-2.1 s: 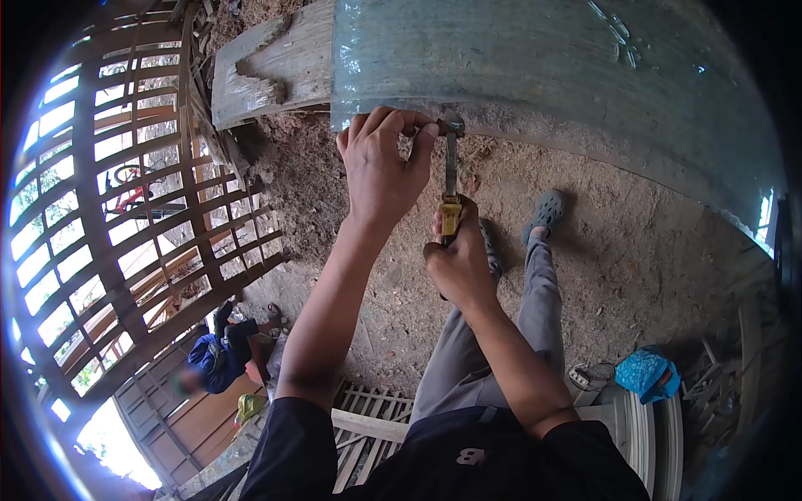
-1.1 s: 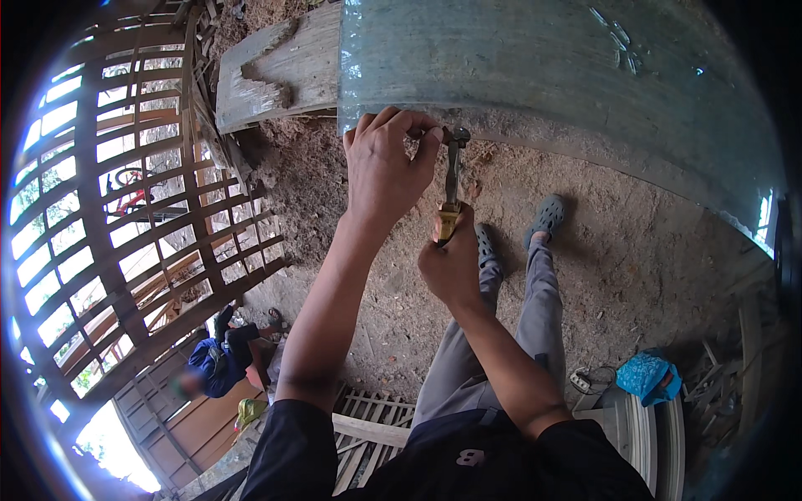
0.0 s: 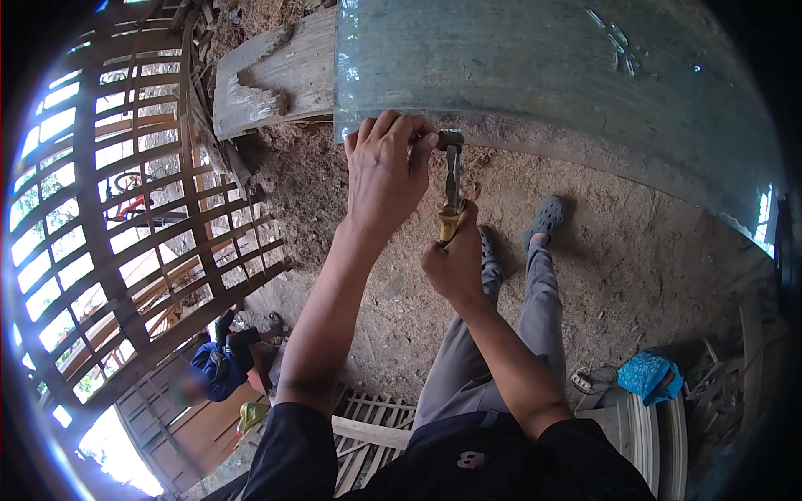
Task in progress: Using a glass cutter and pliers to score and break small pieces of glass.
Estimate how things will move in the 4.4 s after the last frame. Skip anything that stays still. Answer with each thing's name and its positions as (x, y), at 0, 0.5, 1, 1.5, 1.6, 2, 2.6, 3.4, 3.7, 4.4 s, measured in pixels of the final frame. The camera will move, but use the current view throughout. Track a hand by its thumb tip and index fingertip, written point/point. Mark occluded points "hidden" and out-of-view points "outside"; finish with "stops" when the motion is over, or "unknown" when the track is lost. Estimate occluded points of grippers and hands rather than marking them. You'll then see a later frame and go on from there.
yellow-handled pliers: (450, 212) (482, 277) (617, 110) (600, 181) (569, 244) (498, 293) (440, 247) (435, 218) stops
small brown scrap of padding: (445, 139) (468, 194) (528, 103) (578, 23) (512, 34) (420, 186) (445, 155) (441, 138) stops
left hand: (430, 137)/(422, 132) (445, 190)/(441, 182) (615, 25)/(603, 20) (565, 0)/outside (492, 25)/(477, 23) (396, 189)/(389, 185) (426, 157)/(423, 151) (419, 145)/(411, 133) stops
right hand: (440, 242)/(448, 207) (472, 318)/(478, 268) (599, 166)/(583, 91) (586, 264)/(559, 177) (565, 318)/(539, 244) (508, 347)/(482, 291) (421, 291)/(427, 238) (416, 262)/(428, 215) (412, 253)/(435, 207) (419, 245)/(429, 206)

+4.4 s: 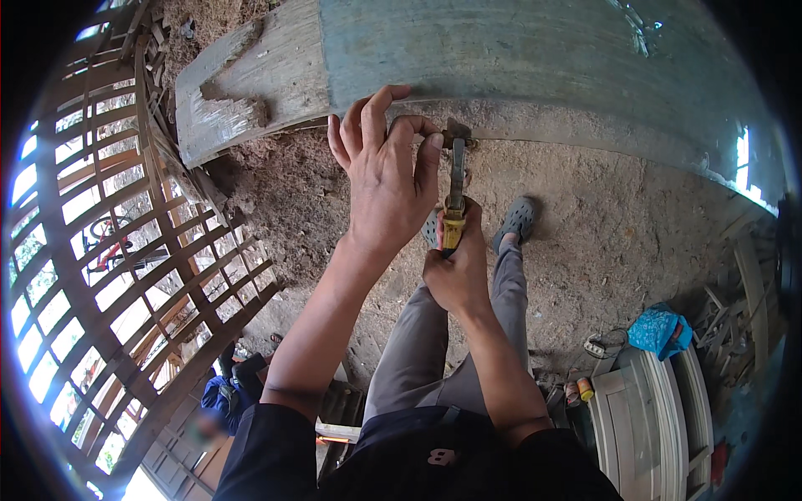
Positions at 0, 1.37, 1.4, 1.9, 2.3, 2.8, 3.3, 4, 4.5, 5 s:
yellow-handled pliers: (454, 214) (450, 221) (450, 221) (449, 216) (451, 217) (546, 227) (635, 109) (441, 260) (445, 221) (441, 219)
small brown scrap of padding: (456, 132) (454, 139) (454, 139) (454, 134) (452, 144) hidden hidden (438, 164) (440, 133) (439, 132)
left hand: (432, 139)/(422, 127) (431, 142)/(420, 132) (431, 142)/(420, 131) (428, 138)/(421, 130) (424, 147)/(419, 135) (544, 117)/(542, 103) (607, 4)/outside (411, 171)/(408, 160) (420, 145)/(411, 140) (418, 144)/(412, 140)
right hand: (440, 251)/(446, 208) (432, 262)/(443, 214) (432, 262)/(443, 214) (431, 251)/(447, 206) (437, 247)/(453, 202) (511, 287)/(523, 219) (627, 170)/(600, 90) (436, 312)/(424, 256) (430, 275)/(429, 226) (429, 272)/(429, 217)

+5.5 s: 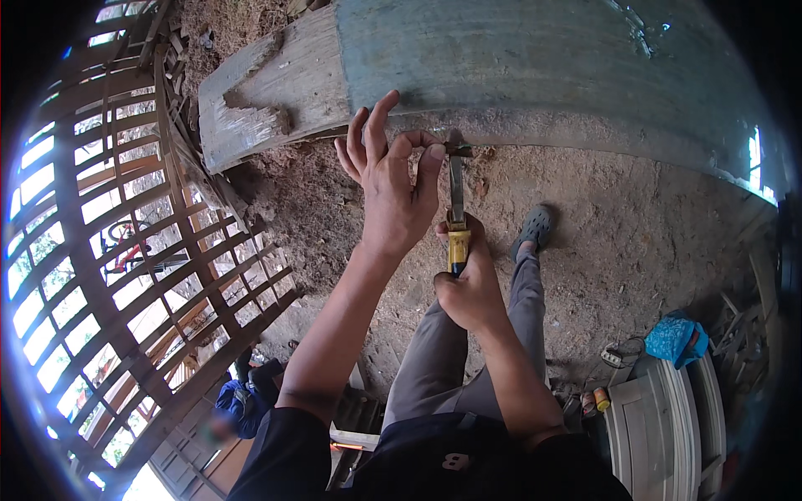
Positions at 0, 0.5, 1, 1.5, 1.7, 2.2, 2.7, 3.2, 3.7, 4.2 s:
yellow-handled pliers: (457, 227) (456, 220) (453, 220) (453, 220) (455, 221) (559, 276) (645, 158) (699, 161) (684, 127) (689, 110)
small brown scrap of padding: (456, 143) (457, 135) (456, 134) (457, 135) (457, 138) (550, 182) (631, 45) (669, 67) (623, 46) (613, 31)
left hand: (436, 150)/(429, 145) (435, 146)/(425, 143) (438, 145)/(429, 141) (437, 145)/(428, 142) (432, 153)/(426, 149) (419, 308)/(406, 289) (593, 106)/(546, 37) (639, 110)/(605, 58) (628, 55)/(611, 42) (618, 30)/(601, 33)
right hand: (447, 276)/(447, 221) (441, 270)/(442, 219) (440, 260)/(447, 218) (438, 248)/(451, 207) (446, 253)/(451, 213) (535, 321)/(540, 285) (625, 230)/(623, 193) (703, 216)/(687, 193) (700, 181)/(673, 151) (710, 154)/(675, 120)

